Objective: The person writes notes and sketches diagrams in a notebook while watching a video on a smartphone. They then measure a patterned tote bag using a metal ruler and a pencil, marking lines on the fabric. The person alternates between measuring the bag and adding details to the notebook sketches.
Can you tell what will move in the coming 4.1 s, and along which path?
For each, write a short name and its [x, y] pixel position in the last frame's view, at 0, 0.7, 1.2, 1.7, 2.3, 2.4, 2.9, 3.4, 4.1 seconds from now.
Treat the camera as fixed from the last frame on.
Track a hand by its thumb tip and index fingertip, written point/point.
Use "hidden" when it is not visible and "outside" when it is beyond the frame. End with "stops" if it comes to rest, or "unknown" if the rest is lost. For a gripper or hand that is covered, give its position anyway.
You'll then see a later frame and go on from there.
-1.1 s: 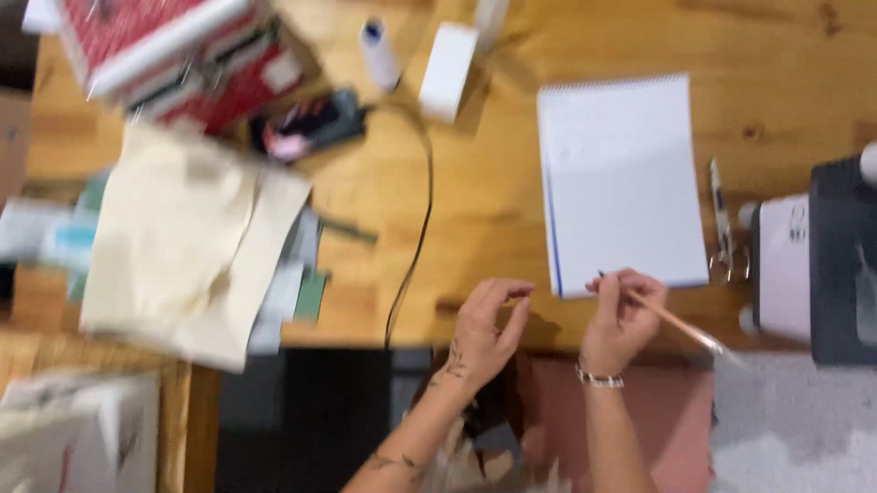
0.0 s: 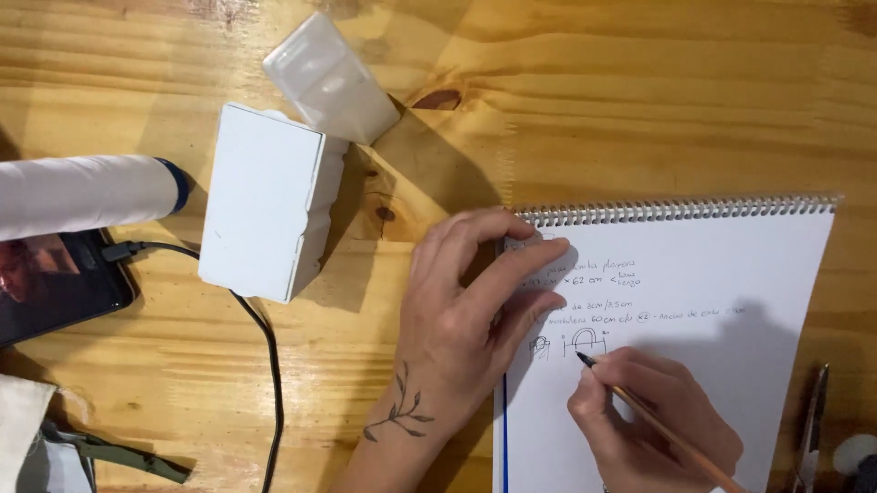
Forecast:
orange ballpoint pen: [665, 429] [670, 414] [659, 408] [666, 412] [671, 415] [671, 415] [671, 418] [668, 418] [650, 413]
right hand: [588, 373]/[594, 375] [604, 374]/[606, 382] [601, 372]/[599, 375] [599, 372]/[603, 381] [602, 377]/[604, 383] [601, 373]/[603, 379] [605, 374]/[607, 375] [603, 385]/[604, 382] [593, 372]/[595, 379]

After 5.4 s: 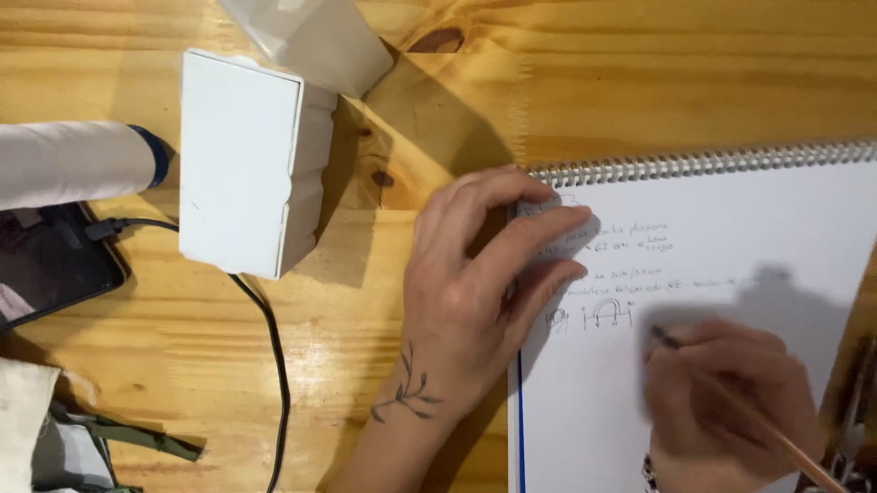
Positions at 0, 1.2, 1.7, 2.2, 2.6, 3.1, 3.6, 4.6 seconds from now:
orange ballpoint pen: [751, 415] outside hidden hidden hidden hidden hidden hidden
left hand: [584, 255]/[575, 212] outside outside outside outside outside outside outside
right hand: [657, 339]/[685, 361] outside outside outside outside outside outside outside

